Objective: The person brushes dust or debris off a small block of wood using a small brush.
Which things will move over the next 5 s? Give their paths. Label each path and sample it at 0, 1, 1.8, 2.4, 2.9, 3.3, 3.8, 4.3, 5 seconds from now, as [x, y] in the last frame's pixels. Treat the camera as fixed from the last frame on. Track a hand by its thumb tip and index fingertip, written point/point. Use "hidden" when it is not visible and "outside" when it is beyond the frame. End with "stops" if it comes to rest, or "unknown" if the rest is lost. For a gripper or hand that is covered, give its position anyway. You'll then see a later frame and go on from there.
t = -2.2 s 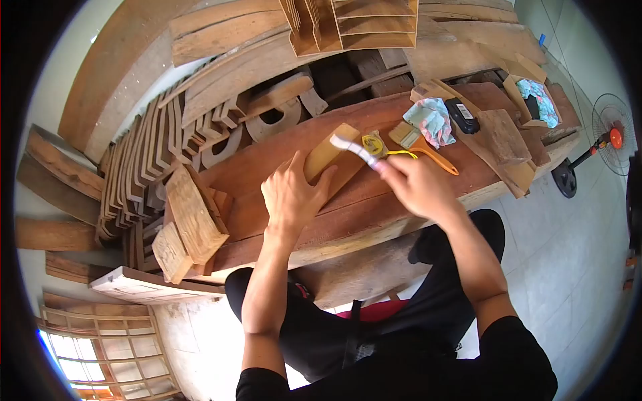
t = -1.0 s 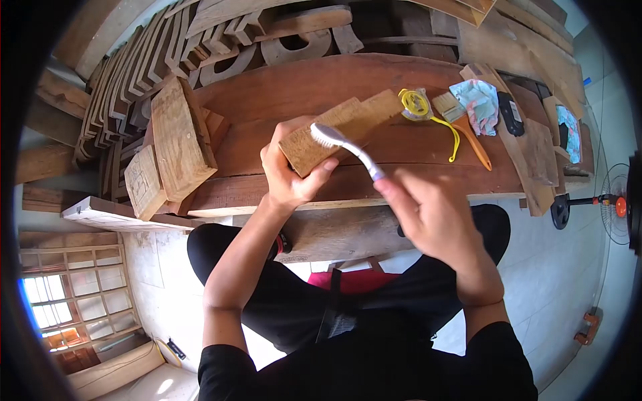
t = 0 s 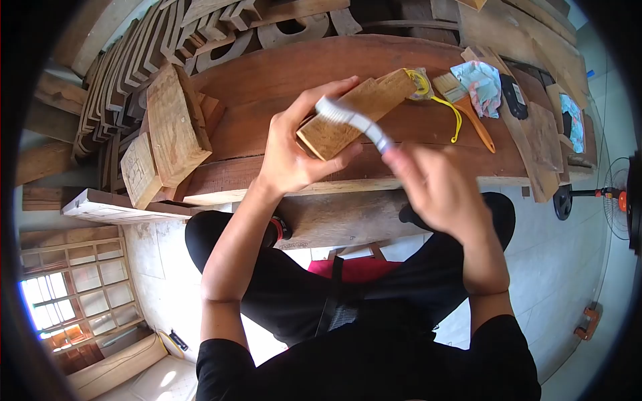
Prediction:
small stepped wooden block: [355, 112] [354, 119] [348, 112] [346, 111] [350, 119] [350, 124] [351, 114] [351, 113] [350, 119]
white and purple toothbrush: [369, 128] [362, 127] [380, 105] [353, 134] [382, 108] [402, 103] [346, 159] [353, 143] [393, 108]
left hand: [355, 151]/[347, 85] [347, 156]/[355, 91] [347, 151]/[341, 85] [346, 149]/[343, 81] [353, 157]/[351, 87] [350, 163]/[353, 92] [350, 151]/[348, 84] [351, 151]/[348, 84] [349, 159]/[351, 91]
right hand: [391, 154]/[406, 173] [382, 154]/[401, 171] [395, 139]/[406, 158] [367, 171]/[389, 185] [397, 146]/[412, 167] [412, 145]/[425, 159] [368, 190]/[390, 193] [377, 179]/[396, 184] [405, 141]/[417, 162]

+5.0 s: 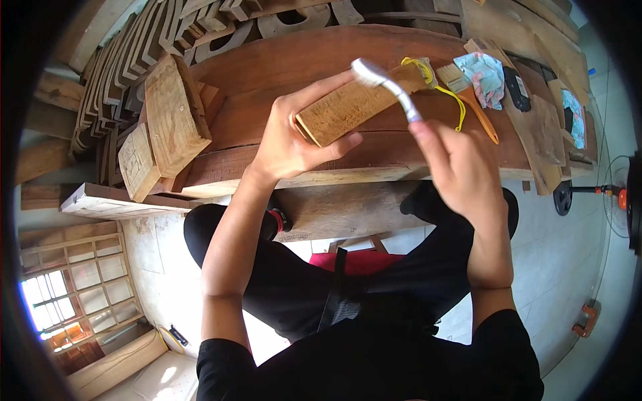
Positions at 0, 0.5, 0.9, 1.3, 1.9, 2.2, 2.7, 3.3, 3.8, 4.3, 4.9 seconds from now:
small stepped wooden block: [356, 104] [352, 97] [361, 105] [358, 101] [358, 103] [356, 100] [355, 99] [351, 94] [351, 91] stops
white and purple toothbrush: [399, 93] [384, 101] [347, 139] [357, 126] [377, 111] [406, 87] [390, 97] [404, 87] [409, 80] [380, 102] [397, 92]
left hand: [355, 145]/[357, 76] [355, 136]/[354, 69] [354, 142]/[362, 75] [352, 142]/[356, 70] [352, 142]/[360, 73] [352, 140]/[354, 75] [352, 138]/[348, 71] [350, 129]/[349, 64] [350, 131]/[349, 65] [353, 128]/[350, 63] [355, 126]/[348, 63]
right hand: [412, 126]/[424, 149] [396, 133]/[416, 161] [375, 168]/[394, 175] [382, 162]/[405, 173] [396, 143]/[411, 158] [414, 120]/[427, 142] [405, 133]/[423, 157] [411, 129]/[428, 151] [420, 114]/[429, 134] [395, 139]/[419, 167] [410, 127]/[427, 158]

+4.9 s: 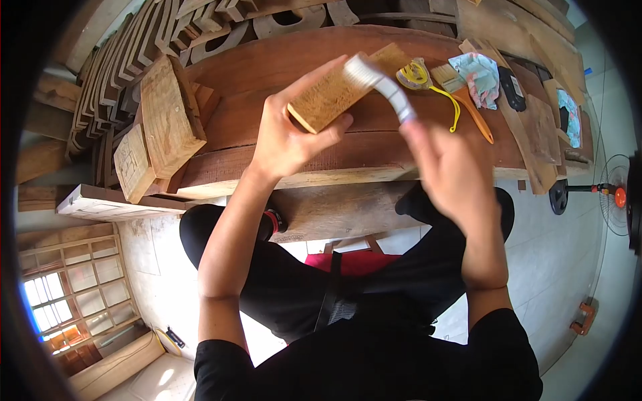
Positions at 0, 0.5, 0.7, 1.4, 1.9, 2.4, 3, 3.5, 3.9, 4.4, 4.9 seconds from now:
white and purple toothbrush: [391, 92] [360, 125] [373, 108] [386, 90] [343, 135] [392, 88] [388, 95] [409, 70] [377, 96] [365, 111] [397, 86]
left hand: [349, 126]/[342, 63] [345, 125]/[340, 62] [344, 122]/[338, 61] [343, 122]/[336, 60] [345, 121]/[338, 61] [345, 120]/[335, 59] [349, 123]/[341, 61] [340, 115]/[329, 62] stops
right hand: [404, 127]/[421, 158] [385, 156]/[401, 168] [384, 150]/[409, 174] [396, 127]/[416, 161] [364, 165]/[395, 184] [400, 131]/[409, 149] [403, 138]/[417, 153] [412, 108]/[427, 135] [394, 128]/[414, 154] [378, 148]/[406, 169] [402, 122]/[425, 155]

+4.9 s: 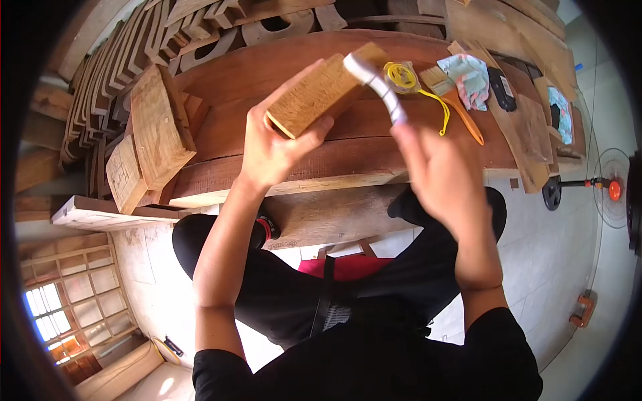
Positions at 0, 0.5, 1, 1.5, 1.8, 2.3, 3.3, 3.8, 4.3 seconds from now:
small stepped wooden block: [323, 91] [327, 90] [328, 89] [329, 90] [325, 86] [326, 90] [330, 94] [303, 104] [317, 99]
white and purple toothbrush: [384, 92] [374, 102] [333, 142] [337, 145] [367, 123] [412, 74] [421, 70] [351, 112] [380, 86]
left hand: [328, 125]/[316, 68] [331, 130]/[320, 69] [337, 128]/[322, 67] [337, 127]/[320, 67] [334, 124]/[316, 66] [333, 127]/[321, 66] [320, 125]/[314, 70] [310, 116]/[271, 77] [328, 119]/[290, 83]
right hand: [389, 129]/[414, 161] [384, 138]/[411, 164] [359, 173]/[381, 180] [355, 180]/[387, 196] [383, 157]/[403, 176] [420, 107]/[425, 132] [431, 100]/[434, 111] [363, 165]/[364, 165] [391, 125]/[391, 123]

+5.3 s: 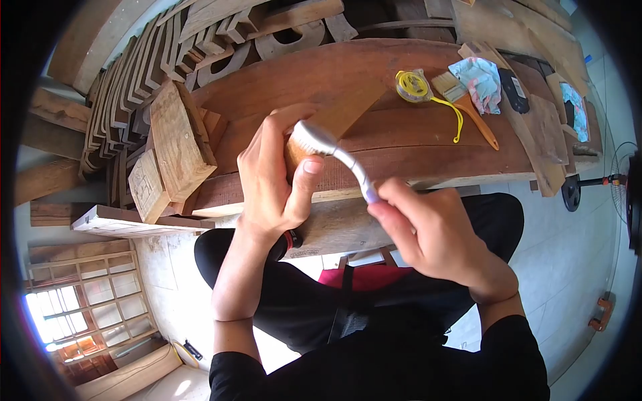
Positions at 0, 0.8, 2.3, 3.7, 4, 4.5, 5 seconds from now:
small stepped wooden block: [331, 122] [331, 124] [337, 116] [334, 119] [326, 125] [328, 123] [318, 127]
white and purple toothbrush: [350, 162] [362, 141] [359, 154] [349, 150] [359, 115] [350, 156] [368, 127]
left hand: [324, 154]/[302, 110] [324, 159]/[304, 111] [312, 137]/[314, 107] [312, 141]/[314, 115] [305, 132]/[307, 115] [310, 139]/[311, 118] [291, 126]/[303, 108]
right hand: [375, 210]/[379, 204] [384, 190]/[390, 189] [385, 194]/[393, 193] [374, 196]/[378, 192] [381, 161]/[384, 162] [373, 207]/[380, 207] [386, 178]/[395, 180]

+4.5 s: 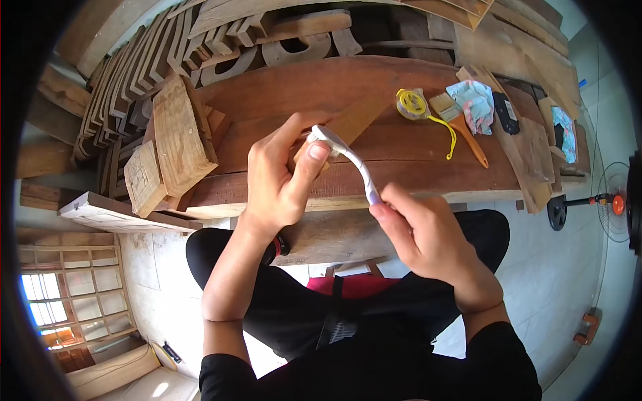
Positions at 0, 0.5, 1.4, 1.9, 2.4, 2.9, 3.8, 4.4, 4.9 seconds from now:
small stepped wooden block: [341, 130] [331, 133] [341, 132] [337, 132] [332, 138] [336, 137] [328, 131] [332, 136] [341, 137]
white and purple toothbrush: [357, 162] [373, 138] [344, 167] [351, 161] [368, 141] [390, 118] [391, 119] [367, 141] [358, 156]
left hand: [325, 143]/[323, 125] [309, 128]/[316, 114] [287, 132]/[315, 100] [293, 135]/[313, 100] [319, 154]/[296, 120] [358, 170]/[317, 109] [332, 143]/[317, 110] [335, 154]/[321, 120] [334, 162]/[322, 119]
right hand: [376, 210]/[381, 212] [387, 186]/[394, 189] [365, 212]/[370, 210] [368, 207]/[377, 209] [381, 191]/[387, 193] [391, 165]/[398, 167] [400, 154]/[406, 160] [380, 180]/[390, 186] [373, 198]/[382, 200]

